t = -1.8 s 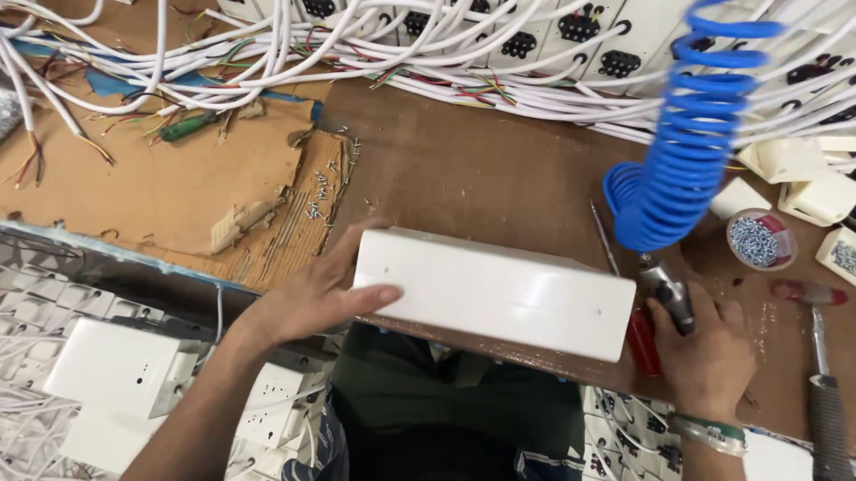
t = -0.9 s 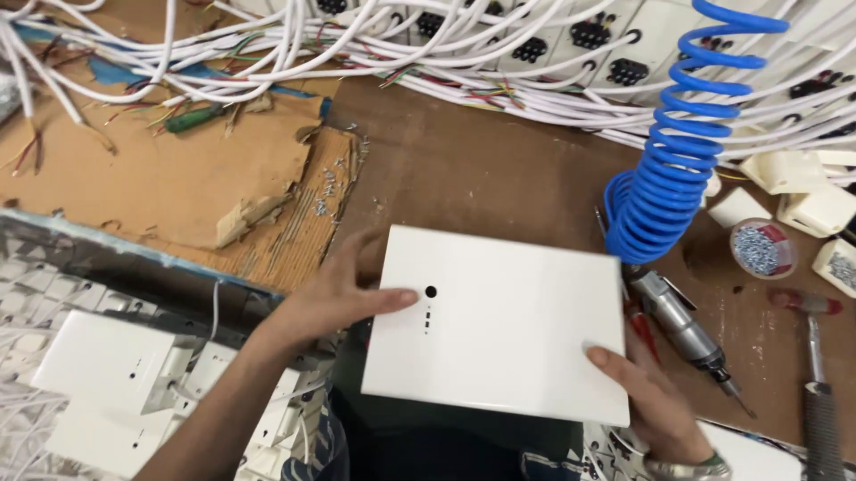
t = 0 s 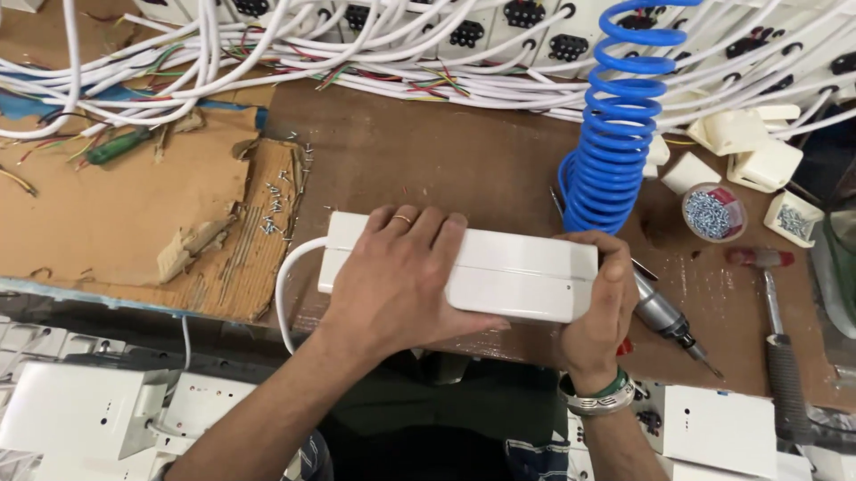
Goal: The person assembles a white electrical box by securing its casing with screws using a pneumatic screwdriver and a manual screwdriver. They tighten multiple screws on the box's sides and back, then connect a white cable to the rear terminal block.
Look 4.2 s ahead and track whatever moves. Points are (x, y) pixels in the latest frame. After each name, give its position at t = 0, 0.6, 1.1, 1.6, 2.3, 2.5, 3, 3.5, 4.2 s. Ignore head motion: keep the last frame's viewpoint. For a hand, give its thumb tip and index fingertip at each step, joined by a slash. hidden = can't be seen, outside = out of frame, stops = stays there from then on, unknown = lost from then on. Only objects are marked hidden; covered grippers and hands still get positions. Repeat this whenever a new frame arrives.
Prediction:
white electrical box: (461, 270) (455, 268) (479, 262) (472, 253) (460, 266) (457, 266) (466, 263) (464, 260) (463, 272)
red-headed mallet: (777, 334) (777, 334) hidden hidden (597, 400) (590, 381) (505, 337) (397, 345) (767, 339)
left hand: (496, 328)/(453, 219) (498, 318)/(455, 223) (503, 319)/(455, 212) (507, 314)/(463, 217) (531, 320)/(511, 227) (532, 320)/(510, 226) (364, 269)/(343, 202) (297, 223)/(337, 201) (428, 259)/(419, 225)
right hand: (605, 264)/(578, 242) (654, 267)/(619, 243) (744, 312)/(765, 323) unknown

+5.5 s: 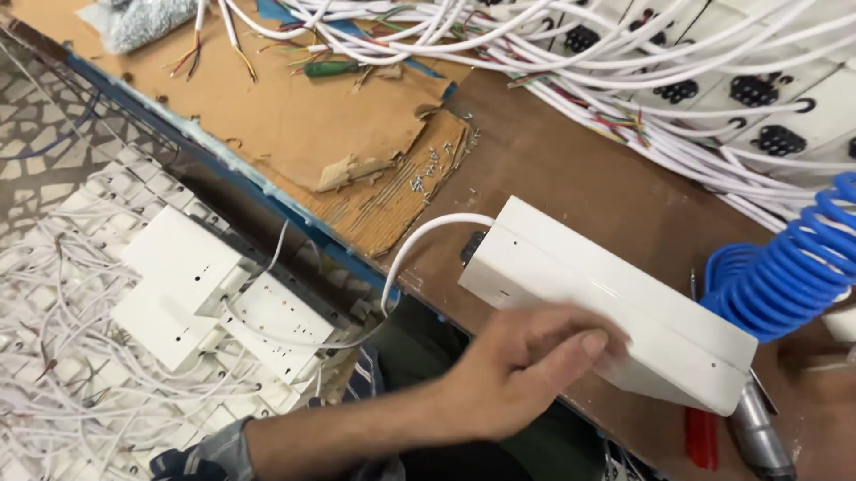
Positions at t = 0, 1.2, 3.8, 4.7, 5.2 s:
white electrical box: (605, 305) (605, 305) (605, 305) (583, 302) (589, 303)
silver pneumatic screwdriver with blue coiled hose: (758, 434) outside hidden outside outside
small silver screw: hidden hidden hidden (745, 361) (728, 357)
left hand: (589, 348)/(609, 335) (588, 427)/(606, 427) (600, 327)/(611, 229) (706, 418)/(705, 303) (713, 417)/(720, 308)
right hand: (728, 395)/(722, 357) (840, 464)/(828, 441) unknown

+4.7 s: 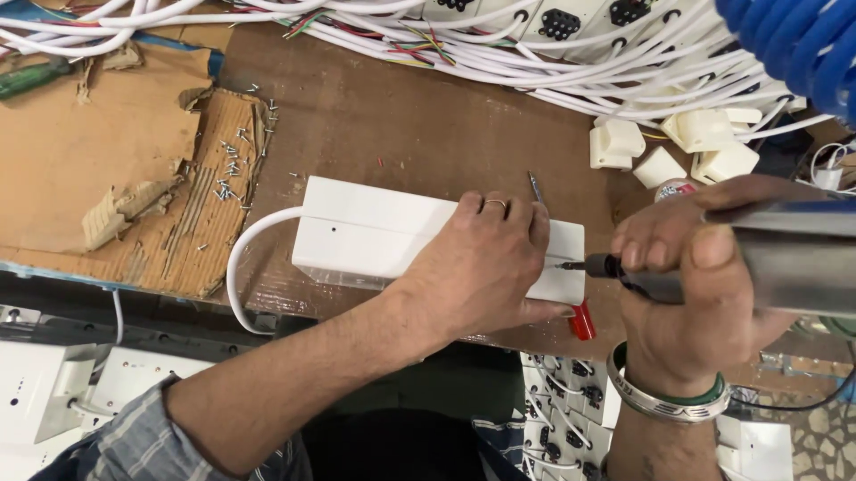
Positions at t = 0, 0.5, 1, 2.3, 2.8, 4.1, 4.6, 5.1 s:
silver pneumatic screwdriver with blue coiled hose: (762, 265) (757, 263) (755, 257) (749, 243) (739, 238) (732, 236) (739, 244) (755, 242)
left hand: (556, 316)/(526, 208) (559, 315)/(537, 211) (556, 320)/(569, 226) stops
right hand: (707, 234)/(713, 211) (673, 235)/(724, 177) (633, 229)/(667, 207) (621, 218)/(643, 190) (614, 224)/(633, 199) (606, 222)/(634, 194) (615, 226)/(647, 202) (634, 228)/(662, 198)

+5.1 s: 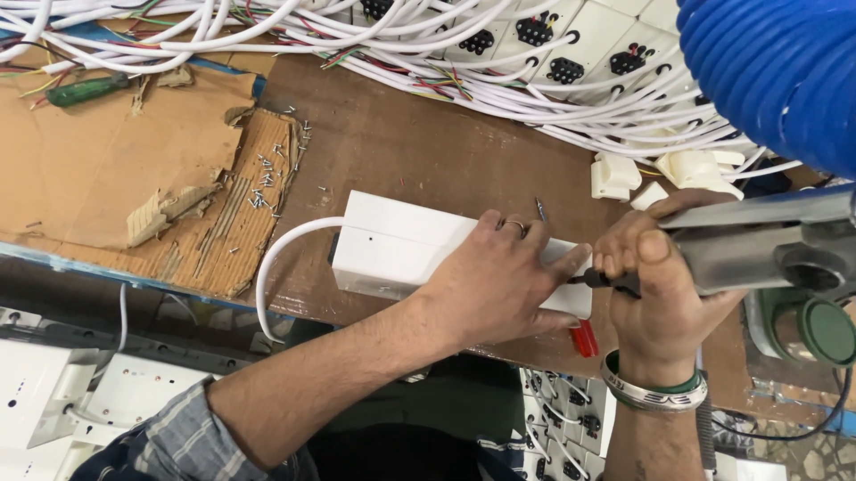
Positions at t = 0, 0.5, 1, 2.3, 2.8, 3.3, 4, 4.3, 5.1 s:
white electrical box: (461, 258) (461, 258) (458, 254) (501, 271) (501, 271) (501, 271) (501, 271) (501, 271) (499, 279)
silver pneumatic screwdriver with blue coiled hose: (742, 251) (738, 250) (740, 239) hidden hidden (632, 327) (561, 307) (548, 297) (508, 207)
small silver screw: hidden hidden hidden hidden hidden hidden (413, 324) (414, 323) (384, 265)
left hand: (568, 327)/(581, 244) (568, 329)/(583, 245) (570, 329)/(581, 249) (499, 155)/(497, 145) (273, 269)/(268, 270) (261, 264)/(240, 258) (395, 333)/(410, 316) (400, 334)/(413, 315) (405, 272)/(355, 201)
right hand: (644, 238)/(665, 216) (638, 236)/(658, 222) (657, 231)/(683, 207) unknown

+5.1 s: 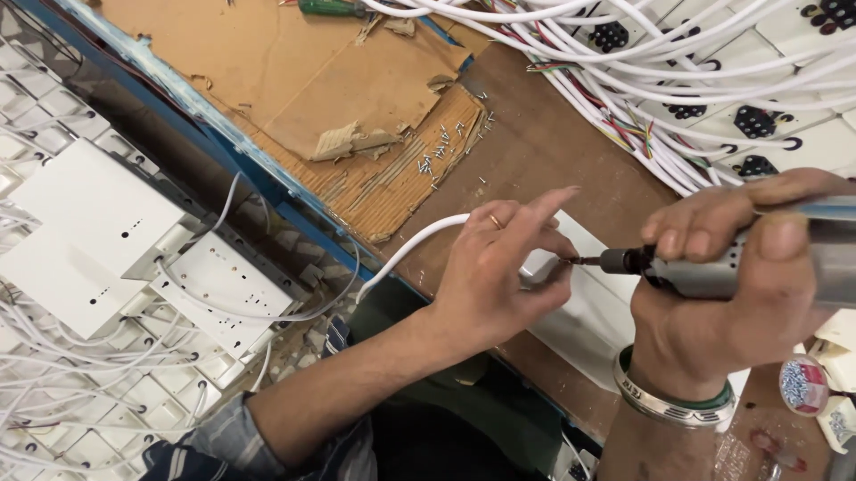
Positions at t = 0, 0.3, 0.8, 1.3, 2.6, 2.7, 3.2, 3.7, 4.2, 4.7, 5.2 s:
white electrical box: (609, 321) (602, 316) (605, 322) (607, 321) (615, 337) (616, 334) (617, 335) (616, 333) (613, 335) (605, 331) (588, 317)
silver pneumatic screwdriver with blue coiled hose: (756, 265) (732, 237) (731, 238) (722, 246) (797, 248) (804, 250) (806, 251) (810, 245) (832, 252) (839, 295) outside
small silver screw: (566, 261) (560, 258) (557, 266) (559, 267) hidden hidden hidden hidden hidden hidden (566, 283)
left hand: (564, 274)/(573, 189) (558, 268)/(557, 186) (557, 273)/(550, 192) (557, 276)/(550, 196) (577, 289)/(559, 266) (578, 285)/(561, 264) (578, 284)/(565, 261) (576, 283)/(563, 259) (575, 283)/(563, 262) (591, 291)/(591, 260) (577, 302)/(579, 237)
right hand: (773, 235)/(755, 213) (712, 228)/(714, 203) (680, 224)/(697, 207) (635, 225)/(671, 200) (636, 221)/(663, 194) (633, 225)/(667, 197) (635, 225)/(671, 206) (632, 218)/(663, 196) (632, 217)/(681, 202) (611, 239)/(665, 210) outside

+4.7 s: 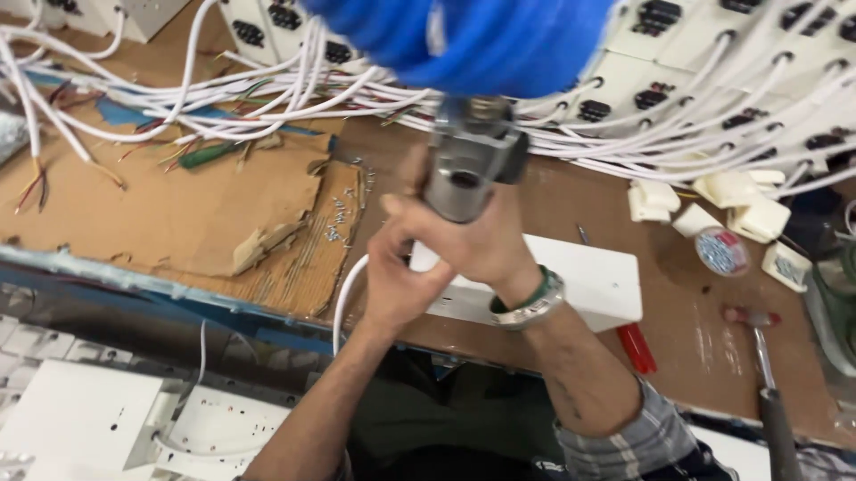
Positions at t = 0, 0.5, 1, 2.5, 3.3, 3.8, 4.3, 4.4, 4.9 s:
white electrical box: (524, 283) (525, 279) (521, 274) (513, 293) (515, 290) (505, 305) (497, 254) (505, 261) (495, 213)
silver pneumatic screwdriver with blue coiled hose: (464, 167) (773, 192) (688, 283) stops
left hand: (456, 253)/(442, 231) (454, 266)/(430, 219) (452, 258)/(434, 213) (403, 249)/(411, 275) (397, 245)/(406, 292) (437, 302)/(412, 276) (435, 301)/(396, 261) (437, 310)/(402, 282) (430, 273)/(470, 298)
right hand: (395, 205)/(414, 170) (673, 210)/(688, 202) (652, 294)/(681, 272) (644, 291)/(600, 317) (636, 285)/(602, 305) (585, 333)/(573, 330) (578, 254)/(568, 234) (590, 241)/(575, 231) (533, 135)/(557, 146)

